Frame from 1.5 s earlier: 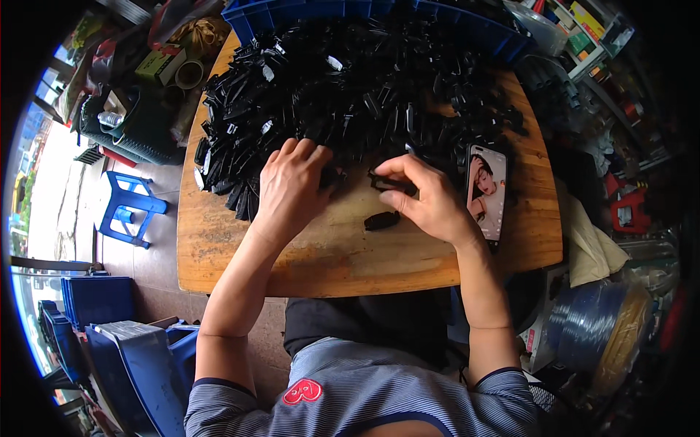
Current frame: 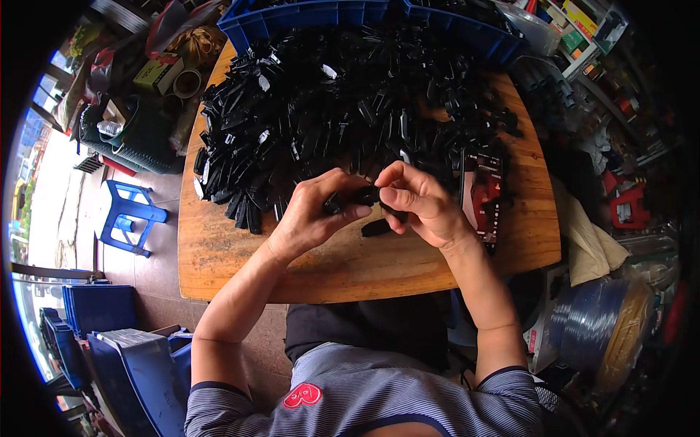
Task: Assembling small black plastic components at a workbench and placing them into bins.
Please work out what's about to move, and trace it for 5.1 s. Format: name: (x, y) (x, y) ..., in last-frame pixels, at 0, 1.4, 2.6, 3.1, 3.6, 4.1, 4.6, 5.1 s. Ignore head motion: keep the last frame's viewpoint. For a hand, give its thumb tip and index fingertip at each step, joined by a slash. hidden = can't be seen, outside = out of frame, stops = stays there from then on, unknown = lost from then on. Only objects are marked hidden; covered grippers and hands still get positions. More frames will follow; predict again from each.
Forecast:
black plastic clip body: (348, 199) hidden (332, 184) (336, 191) (336, 186) (290, 105) hidden hidden
black plastic clip body: (376, 227) (381, 238) (355, 183) (361, 186) (360, 186) (297, 100) hidden hidden
black plastic clip frame: hidden (378, 184) (376, 180) (390, 191) (375, 200) hidden hidden hidden
black plastic clip frame: hidden hidden hidden hidden hidden (409, 192) (409, 171) (395, 177)
left hand: (366, 210)/(362, 183) (383, 238)/(383, 220) (362, 197)/(360, 177) (372, 204)/(365, 181) (375, 197)/(371, 182) (294, 76)/(301, 82) (342, 125)/(341, 120) (353, 164)/(353, 147)
right hand: (386, 191)/(381, 188) (386, 190)/(388, 184) (377, 196)/(375, 162) (394, 179)/(397, 179) (383, 187)/(373, 165) (428, 189)/(409, 171) (417, 176)/(414, 161) (384, 181)/(392, 167)

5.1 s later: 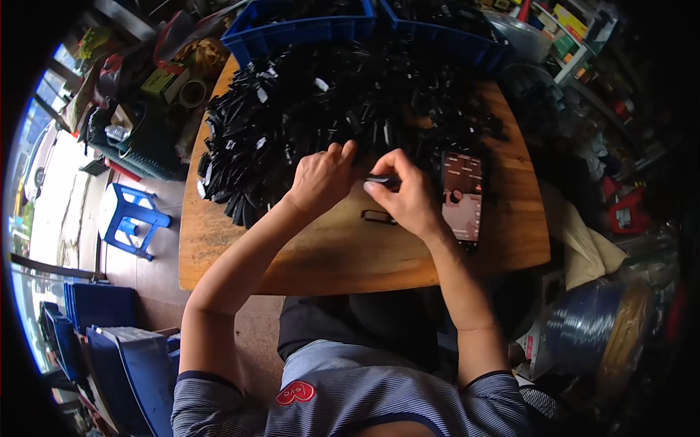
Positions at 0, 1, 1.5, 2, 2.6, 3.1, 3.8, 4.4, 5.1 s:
black plastic clip frame: (378, 216) (378, 216) (378, 216) (375, 216) (370, 217) (378, 180) (372, 204) hidden hidden
black plastic clip frame: (382, 180) (372, 191) (378, 199) (358, 202) hidden hidden hidden hidden hidden
black plastic clip body: hidden (358, 188) (357, 195) (362, 187) (337, 185) (320, 183) (324, 191) (261, 143) (290, 148)
black plastic clip body: hidden hidden hidden hidden hidden (342, 175) (350, 191) (273, 141) (295, 145)
left hand: (346, 170)/(346, 154) (361, 208)/(342, 197) (357, 212)/(355, 183) (363, 193)/(373, 179) (326, 151)/(314, 137) (339, 186)/(338, 167) (353, 205)/(350, 184) (291, 148)/(284, 129) (316, 152)/(310, 140)
right hand: (371, 183)/(379, 171) (380, 188)/(379, 185) (378, 185)/(386, 191) (369, 195)/(362, 171) (364, 219)/(366, 208) (381, 172)/(374, 168) (372, 186)/(362, 184) (396, 170)/(397, 152) (381, 182)/(381, 156)

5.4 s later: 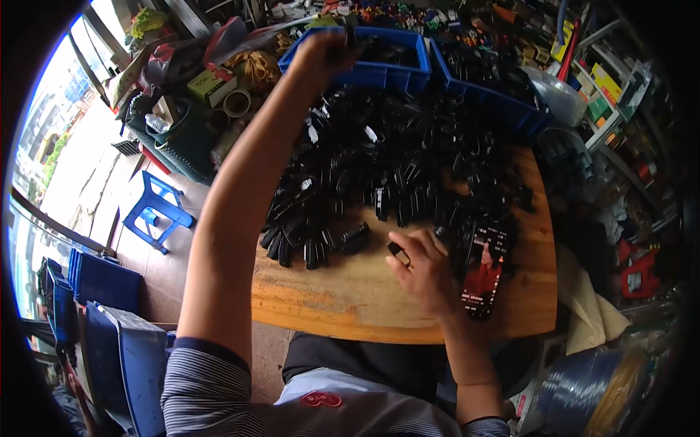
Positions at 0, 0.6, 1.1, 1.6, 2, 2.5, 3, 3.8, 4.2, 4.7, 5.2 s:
black plastic clip frame: (398, 252) (399, 260) (400, 240) (401, 245) (403, 266) hidden hidden hidden hidden hidden hidden
black plastic clip body: (355, 244) (376, 246) (394, 247) (396, 243) (396, 252) (379, 222) (374, 231) (366, 244) (365, 246) (360, 237) (364, 235)
black plastic clip frame: hidden hidden hidden hidden hidden (443, 223) (417, 234) (404, 246) (405, 259) (383, 223) hidden
black plastic clip body: hidden hidden hidden hidden hidden hidden (356, 235) (389, 243) (385, 246) (374, 233) (375, 233)
black plastic clip frame: hidden hidden hidden hidden hidden (426, 259) hidden hidden hidden hidden (408, 258)
left hand: (345, 39)/(348, 41) (358, 240)/(369, 230) (391, 263)/(394, 240) (383, 258)/(390, 236) (379, 265)/(387, 243) (373, 225)/(383, 219) (355, 236)/(365, 217) (390, 256)/(385, 235) (388, 260)/(385, 239) (389, 246)/(391, 226) (374, 200)/(377, 186)
right hand: (392, 259)/(396, 235) (389, 269)/(395, 257) (404, 239)/(402, 228) (407, 240)/(406, 237) (399, 248)/(392, 246) (426, 230)/(435, 214) (407, 242)/(417, 219) (411, 242)/(404, 236) (408, 245)/(405, 249) (405, 249)/(418, 227) (402, 263)/(404, 248)

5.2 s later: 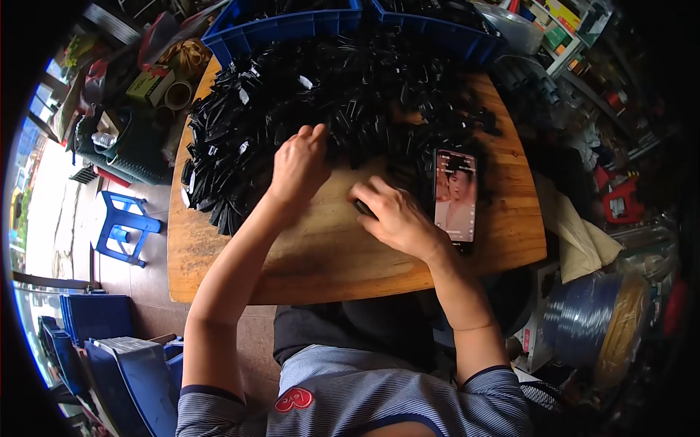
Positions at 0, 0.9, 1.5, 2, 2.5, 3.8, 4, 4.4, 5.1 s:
black plastic clip frame: (364, 208) (352, 202) (362, 177) (358, 200) (342, 202) hidden hidden hidden hidden
black plastic clip body: hidden (339, 200) (339, 192) (337, 191) (337, 185) hidden hidden hidden hidden
black plastic clip frame: hidden hidden hidden hidden hidden (364, 191) (352, 188) (356, 184) (356, 215)
black plastic clip body: hidden hidden hidden hidden hidden (331, 172) (336, 179) (346, 189) (338, 202)
left hand: (318, 155)/(318, 140) (330, 195)/(339, 193) (334, 210)/(334, 179) (339, 203)/(334, 184) (343, 198)/(347, 185) (325, 199)/(337, 177) (324, 187)/(331, 171) (343, 196)/(350, 185) (342, 218)/(342, 195)
right hand: (361, 215)/(359, 198) (351, 212)/(348, 190) (370, 186)/(377, 176) (364, 189)/(365, 188) (353, 185)/(348, 176) (374, 177)/(370, 157) (364, 187)/(364, 172) (371, 183)/(362, 171) (354, 191)/(349, 193)

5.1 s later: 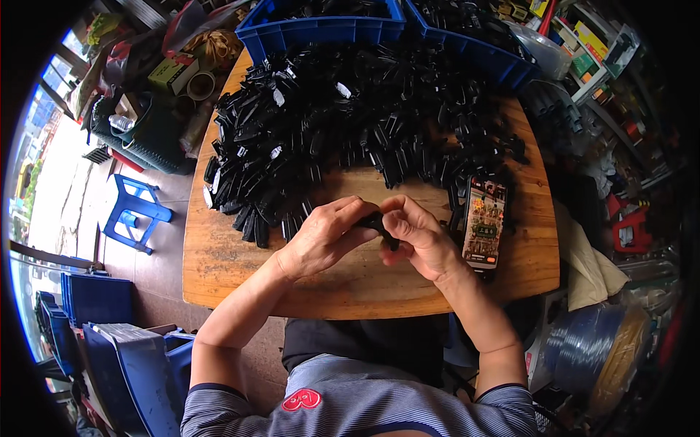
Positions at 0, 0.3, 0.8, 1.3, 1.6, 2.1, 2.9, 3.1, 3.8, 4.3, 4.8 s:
black plastic clip body: (371, 221) (387, 214) (314, 155) (336, 191) (349, 212) (350, 216) (337, 198) (285, 166) (331, 213) (336, 208) (340, 204)
black plastic clip frame: hidden hidden (391, 201) (418, 186) (400, 193) (396, 209) hidden hidden hidden hidden hidden
black plastic clip body: hidden hidden hidden (347, 182) (378, 206) (378, 208) (353, 193) (294, 162) hidden hidden (351, 199)
black plastic clip frame: hidden hidden hidden (388, 223) (388, 223) (388, 223) (385, 224) (384, 224) (440, 235) hidden hidden
black plastic clip body: hidden hidden hidden hidden hidden hidden hidden hidden (358, 216) (353, 222) (368, 231)
black plastic clip frame: hidden hidden hidden hidden hidden hidden hidden hidden (391, 206) (391, 211) (389, 220)
left hand: (373, 237)/(375, 214) (392, 225)/(400, 194) (324, 164)/(328, 141) (346, 187)/(342, 173) (376, 221)/(375, 196) (377, 222)/(380, 196) (368, 210)/(369, 180) (303, 171)/(300, 153) (338, 219)/(342, 200) (343, 222)/(355, 208) (361, 221)/(356, 204)
right hand: (389, 212)/(381, 211) (393, 206)/(381, 191) (399, 209)/(395, 184) (429, 184)/(429, 172) (428, 201)/(433, 186) (414, 207)/(419, 194) (385, 220)/(389, 195) (382, 229)/(384, 215) (486, 252)/(494, 253) (383, 218)/(399, 205) (392, 224)/(391, 217)

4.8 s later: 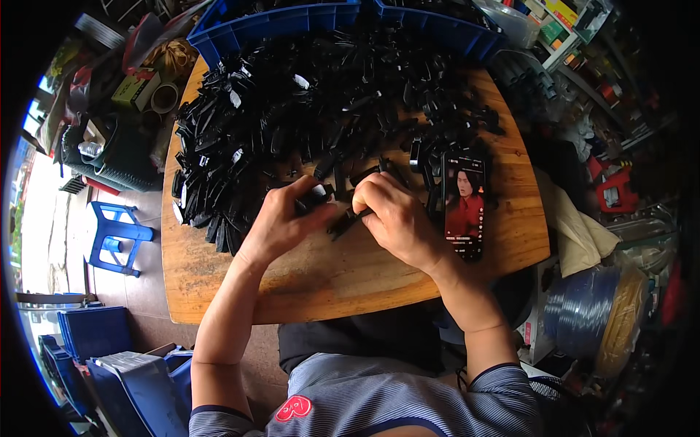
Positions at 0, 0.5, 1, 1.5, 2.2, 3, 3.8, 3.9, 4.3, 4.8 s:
black plastic clip body: (310, 200) (310, 202) (311, 205) (316, 207) (304, 208) outside hidden hidden hidden hidden
black plastic clip body: (320, 193) (326, 195) (332, 196) (332, 201) (327, 198) outside hidden hidden hidden hidden
black plastic clip body: (342, 224) (359, 229) (354, 219) (350, 199) (341, 196) (223, 2) hidden hidden hidden hidden
black plastic clip frame: (363, 210) (380, 186) (360, 182) (368, 191) (353, 211) hidden hidden hidden hidden hidden
black plastic clip frame: hidden hidden hidden hidden hidden (345, 186) (373, 196) (361, 191) (365, 194) (375, 183)
black plastic clip body: hidden hidden hidden hidden hidden hidden hidden (323, 180) (286, 105) (355, 186)
left hand: (333, 214)/(326, 198) (356, 234)/(354, 217) (349, 209)/(352, 201) (354, 218)/(351, 193) (347, 211)/(345, 195) outside (306, 180)/(313, 169) (315, 173)/(322, 163) (276, 124)/(288, 98) (361, 203)/(352, 181)
right hand: (366, 213)/(363, 206) (363, 188)/(373, 180) (356, 194)/(365, 175) (377, 183)/(368, 176) (360, 198)/(350, 183) (363, 207)/(358, 185) (372, 198)/(369, 190) (367, 197)/(359, 184) (372, 194)/(356, 185) (383, 179)/(370, 171)

